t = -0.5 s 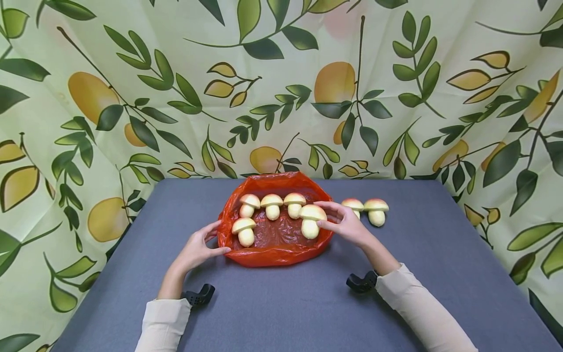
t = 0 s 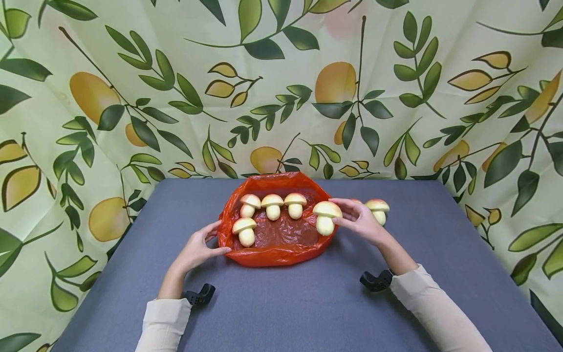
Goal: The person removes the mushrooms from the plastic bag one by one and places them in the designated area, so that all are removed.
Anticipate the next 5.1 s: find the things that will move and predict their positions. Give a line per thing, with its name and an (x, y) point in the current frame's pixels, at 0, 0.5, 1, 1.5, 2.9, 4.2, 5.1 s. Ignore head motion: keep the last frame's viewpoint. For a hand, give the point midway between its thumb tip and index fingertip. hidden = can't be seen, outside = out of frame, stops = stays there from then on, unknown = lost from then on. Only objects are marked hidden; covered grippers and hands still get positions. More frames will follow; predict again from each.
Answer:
toy mushroom: (326, 216) (337, 215) (346, 216) (358, 214) (388, 208) (403, 208) (405, 212)
right hand: (334, 211) (345, 210) (355, 211) (368, 209) (396, 203) (411, 201) (413, 206)

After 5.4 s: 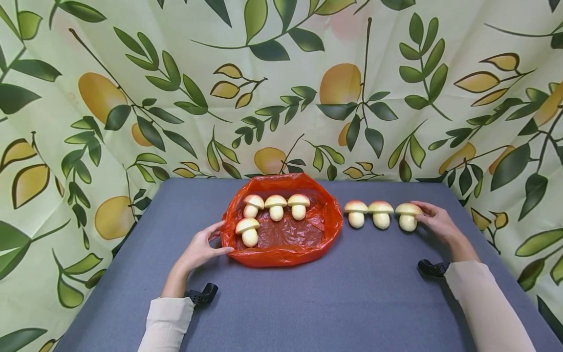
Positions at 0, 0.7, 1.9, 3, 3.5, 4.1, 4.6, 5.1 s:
right hand: (417, 209) (412, 212) (411, 210) (423, 206) (413, 207) (392, 214) (378, 220) (363, 226)

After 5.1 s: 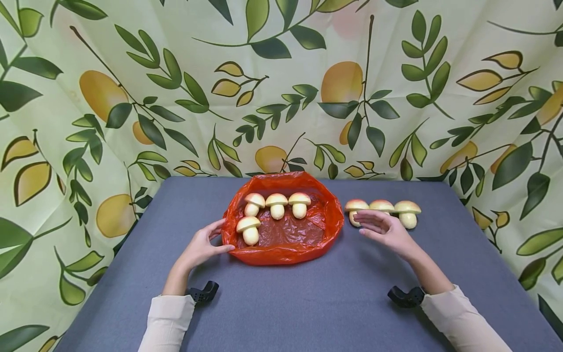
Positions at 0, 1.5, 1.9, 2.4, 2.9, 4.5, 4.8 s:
right hand: (364, 224) (314, 233) (301, 236) (287, 235) (276, 230) (254, 224) (252, 226)

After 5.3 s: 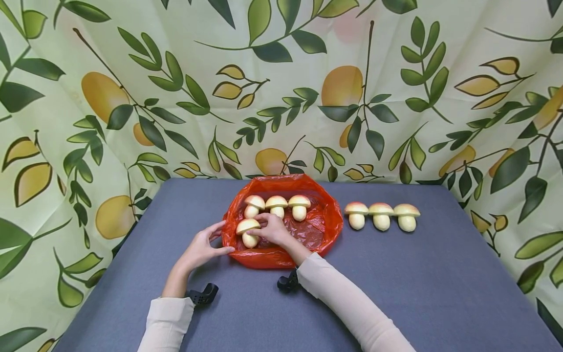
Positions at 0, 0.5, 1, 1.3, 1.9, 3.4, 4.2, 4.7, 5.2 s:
toy mushroom: (249, 232) (249, 233) (252, 231) (255, 229) (266, 227) (311, 232) (329, 235) (339, 237) (349, 241)
right hand: (251, 228) (252, 229) (257, 227) (260, 224) (272, 222) (320, 227) (338, 231) (349, 233) (359, 237)

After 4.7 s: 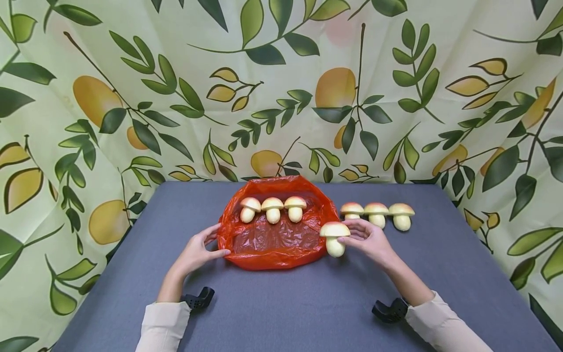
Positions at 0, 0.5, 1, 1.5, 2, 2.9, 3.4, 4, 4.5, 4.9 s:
toy mushroom: (335, 238) (345, 241) (353, 244) (357, 242) stops
right hand: (345, 233) (355, 237) (363, 239) (366, 238) (366, 236) (370, 233) (373, 227) (357, 228) (339, 226) (320, 223)

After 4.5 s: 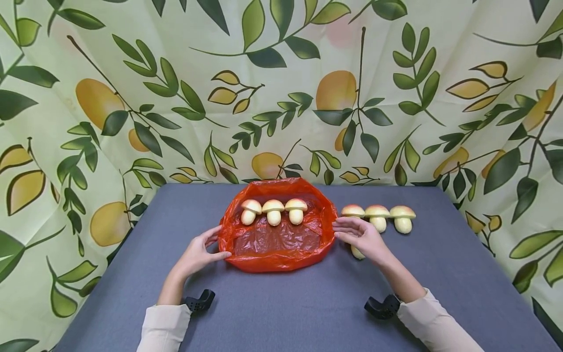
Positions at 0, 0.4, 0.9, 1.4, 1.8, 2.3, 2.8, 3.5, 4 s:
right hand: (339, 229) (321, 225) (306, 222) (305, 209) (303, 204) (301, 204) (299, 206) stops

